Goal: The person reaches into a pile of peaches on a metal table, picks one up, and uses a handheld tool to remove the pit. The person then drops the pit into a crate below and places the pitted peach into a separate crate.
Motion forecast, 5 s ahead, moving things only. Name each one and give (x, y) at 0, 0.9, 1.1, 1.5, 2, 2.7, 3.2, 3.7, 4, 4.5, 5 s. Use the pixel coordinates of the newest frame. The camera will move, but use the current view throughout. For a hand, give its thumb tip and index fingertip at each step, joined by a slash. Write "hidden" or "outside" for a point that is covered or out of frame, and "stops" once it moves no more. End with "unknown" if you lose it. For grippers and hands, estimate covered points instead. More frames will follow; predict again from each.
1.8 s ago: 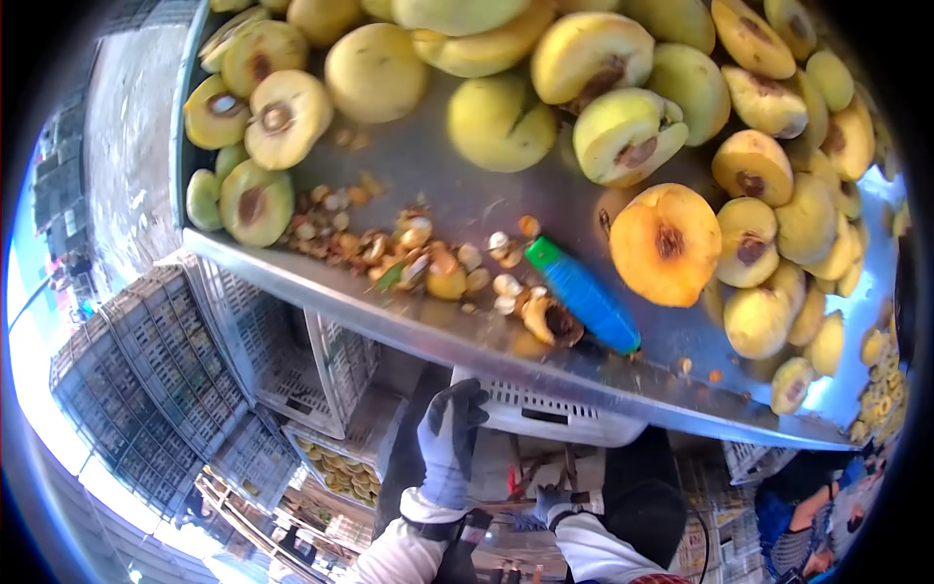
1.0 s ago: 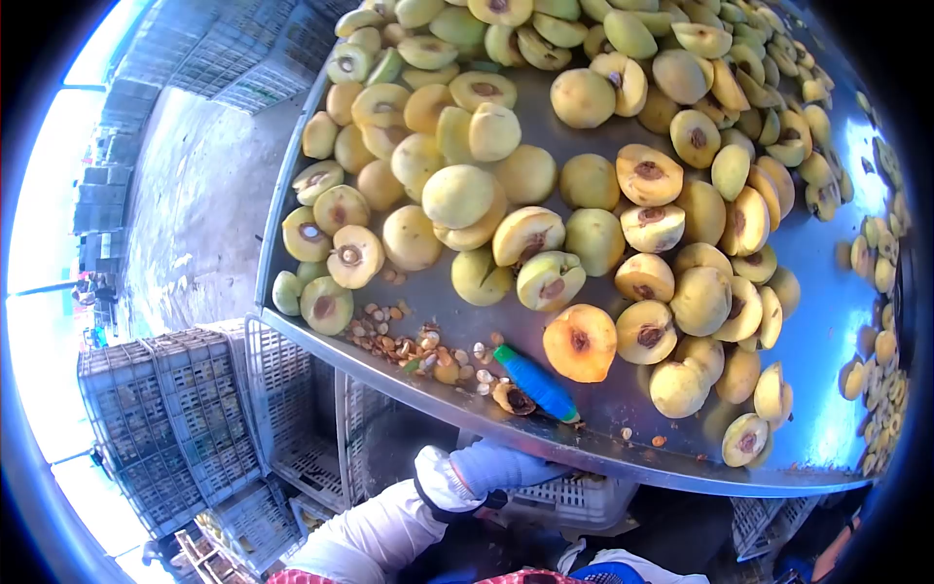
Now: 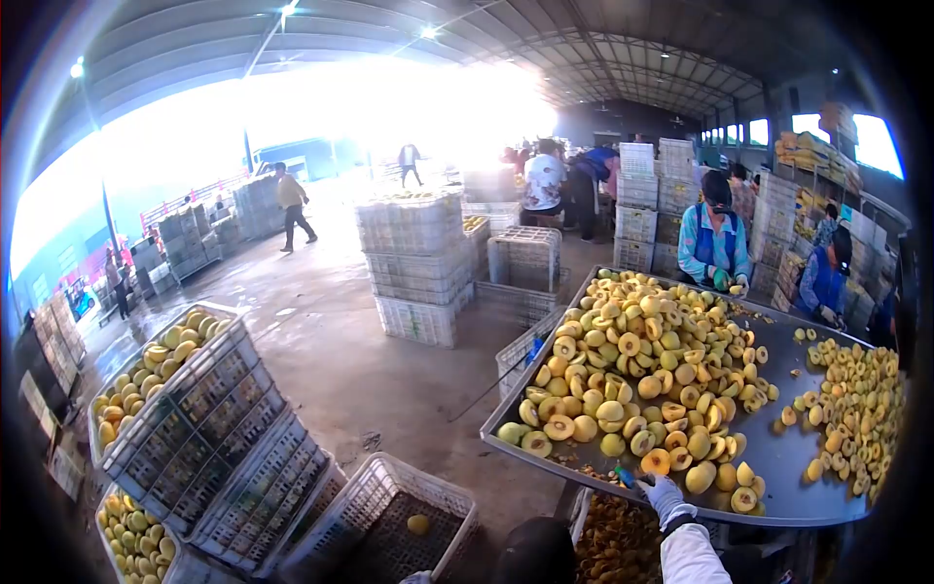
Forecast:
blue and green pitting tool: (628, 477) (720, 390) (711, 386) (701, 397) (751, 420) (653, 574) outside outside (629, 572) (657, 541) (650, 554)
yellow-green peach half: hidden hidden hidden (644, 352) (671, 374) (659, 545) (659, 551) (567, 515) (570, 523) (574, 535) (578, 547)
orange peach half: (655, 463) (655, 463) (655, 463) (655, 463) (655, 463) (655, 463) (655, 463) (655, 463) (655, 463) (639, 482) (622, 545)
left hand: (436, 583)/(435, 579) (625, 392)/(621, 373) (634, 354)/(616, 330) (630, 374)/(626, 350) (662, 389)/(663, 367) (654, 538)/(650, 537) (661, 548)/(656, 537) (554, 515)/(536, 503) (659, 481)/(658, 460) (660, 479)/(653, 463) (664, 514)/(659, 507)
right hand: (636, 484)/(643, 481) (716, 401)/(727, 385) (714, 392)/(716, 379) (701, 401)/(704, 390) (741, 429)/(743, 423) (652, 577)/(659, 569) (658, 578)/outside (642, 576)/outside (639, 566)/(623, 579) (653, 545)/(649, 545) (646, 552)/(647, 546)

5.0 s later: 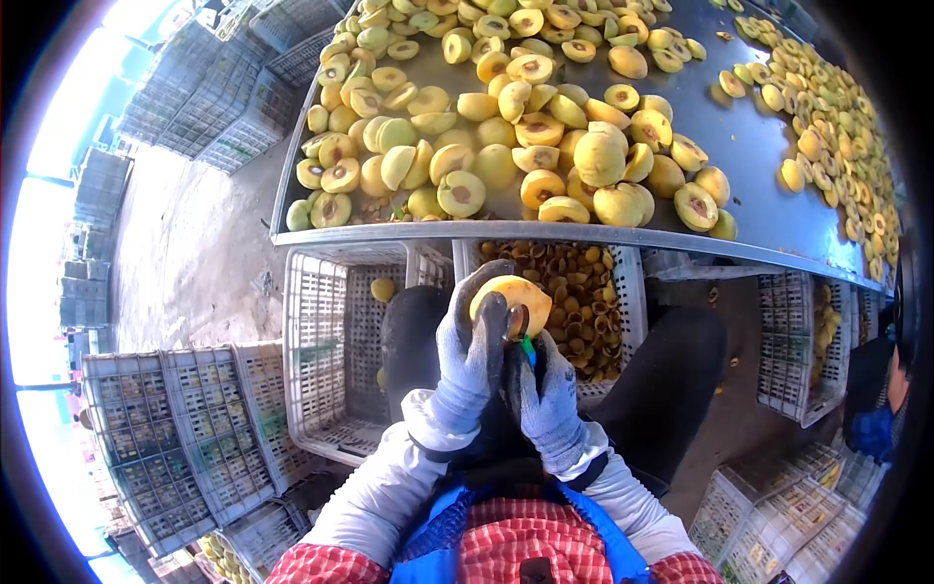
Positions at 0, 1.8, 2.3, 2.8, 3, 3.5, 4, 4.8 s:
blue and green pitting tool: (527, 352) hidden hidden hidden (509, 435) (551, 380) (555, 332) (801, 469)
orange peach half: (511, 307) (361, 307) stops
yellow-green peach half: (461, 193) hidden hidden hidden (511, 389) (528, 351) (524, 255) (785, 284)

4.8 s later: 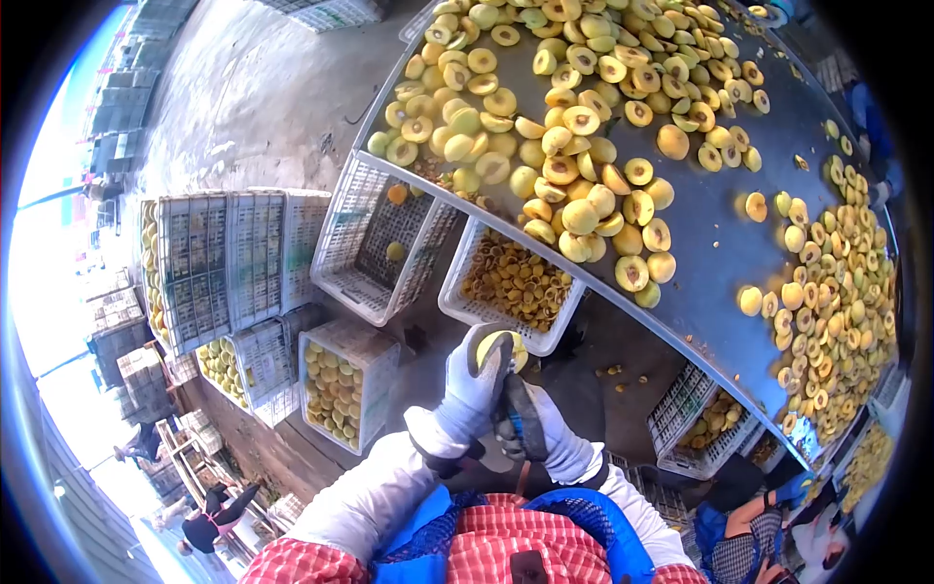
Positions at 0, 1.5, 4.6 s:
blue and green pitting tool: (514, 416) (395, 133) hidden
yellow-green peach half: (502, 352) (195, 256) hidden
left hand: (503, 341)/(503, 333) (186, 281)/(183, 271) (167, 88)/(170, 93)
right hand: (511, 380)/(493, 405) (398, 149)/(431, 142) unknown

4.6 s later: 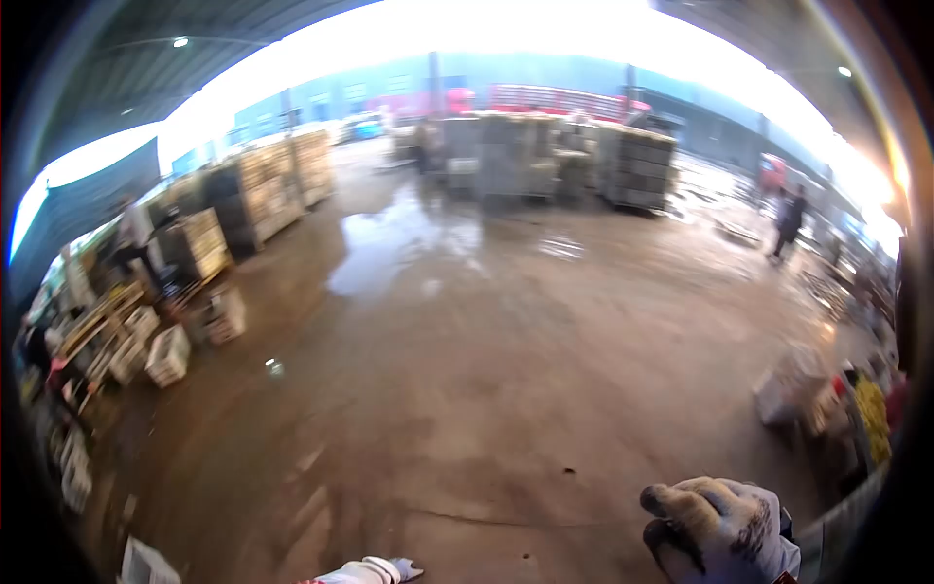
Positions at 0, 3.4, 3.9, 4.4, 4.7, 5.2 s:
left hand: (420, 573)/(411, 569) outside outside unknown
right hand: (658, 527)/(660, 499) outside unknown

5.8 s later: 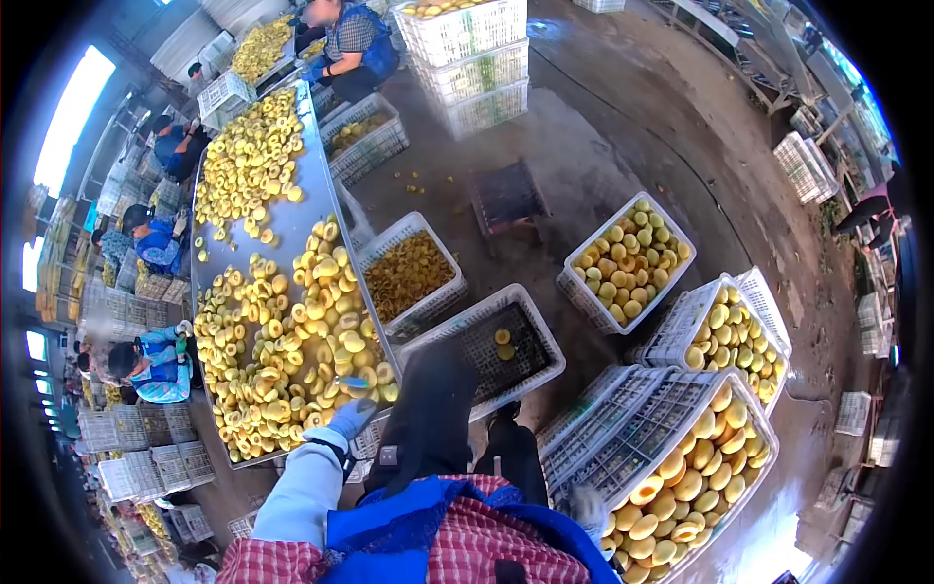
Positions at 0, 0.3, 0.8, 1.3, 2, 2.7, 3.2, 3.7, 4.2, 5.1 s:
blue and green pitting tool: (352, 383) (352, 383) (352, 383) (352, 383) (352, 383) (352, 383) (353, 381) (358, 367) (378, 223) (367, 229)
large yellow peach half: hidden hidden hidden hidden (327, 270) (327, 270) (327, 270) (327, 270) (327, 270) (361, 237)
dark folding stool: (508, 200) (508, 200) (508, 200) (508, 200) (508, 200) (508, 200) (453, 232) hidden hidden hidden
left hand: (375, 408)/(372, 405) (372, 383)/(368, 382) (398, 302)/(395, 312) (347, 243)/(352, 254) (395, 253)/(398, 265) (350, 327)/(339, 336) (360, 372)/(353, 385) (387, 348)/(383, 358) (396, 223)/(394, 225) (360, 222)/(349, 246)
right hand: (569, 503)/(576, 486) (624, 456)/(637, 437) (596, 337)/(604, 333) (547, 127)/(550, 136) (367, 130)/(366, 132) (486, 201)/(486, 208) (433, 231)/(437, 233) (371, 272)/(367, 271) (384, 213)/(378, 221) (366, 226)/(368, 235)

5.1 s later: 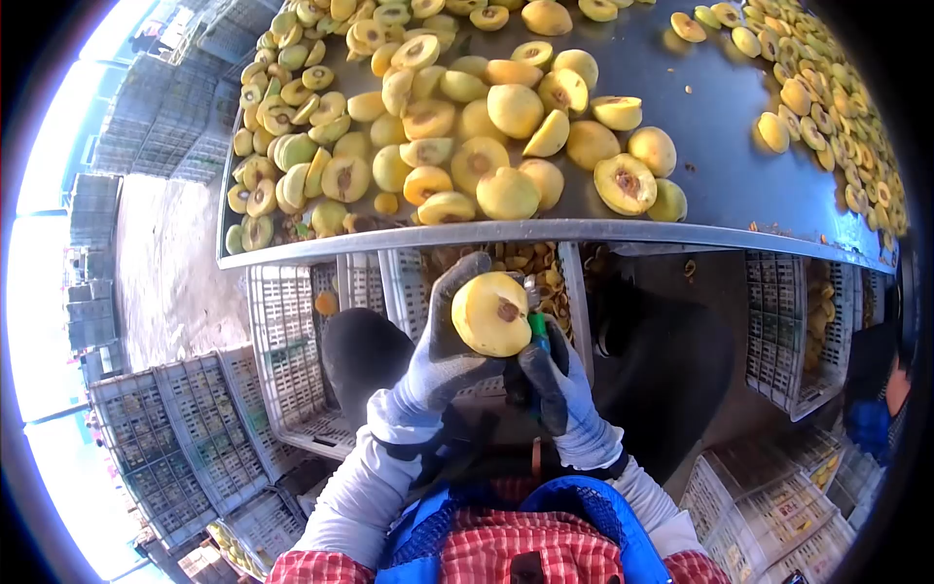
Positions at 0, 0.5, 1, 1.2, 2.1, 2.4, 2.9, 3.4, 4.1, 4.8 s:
blue and green pitting tool: (537, 328) (554, 343) (529, 311) (529, 279) (498, 432) (465, 462) (480, 469) (491, 438) (497, 432) (505, 415)
large yellow peach half: (492, 314) (465, 343) (502, 478) (513, 514) (452, 390) (465, 387) (453, 394) (469, 391) (478, 388) (484, 390)
left hand: (507, 361)/(475, 258) (438, 346)/(473, 331) (491, 507)/(530, 463) (506, 538)/(542, 511) (440, 405)/(442, 366) (439, 404)/(450, 375) (451, 415)/(452, 373) (440, 397)/(460, 377) (457, 394)/(467, 376) (487, 399)/(481, 373)
right hand: (529, 343)/(522, 319) (566, 328)/(534, 317) (579, 245)/(531, 233) (521, 249)/(514, 224) (475, 431)/(495, 398) (457, 447)/(469, 429) (477, 460)/(483, 439) (480, 444)/(498, 430) (489, 441)/(492, 416) (498, 433)/(497, 413)

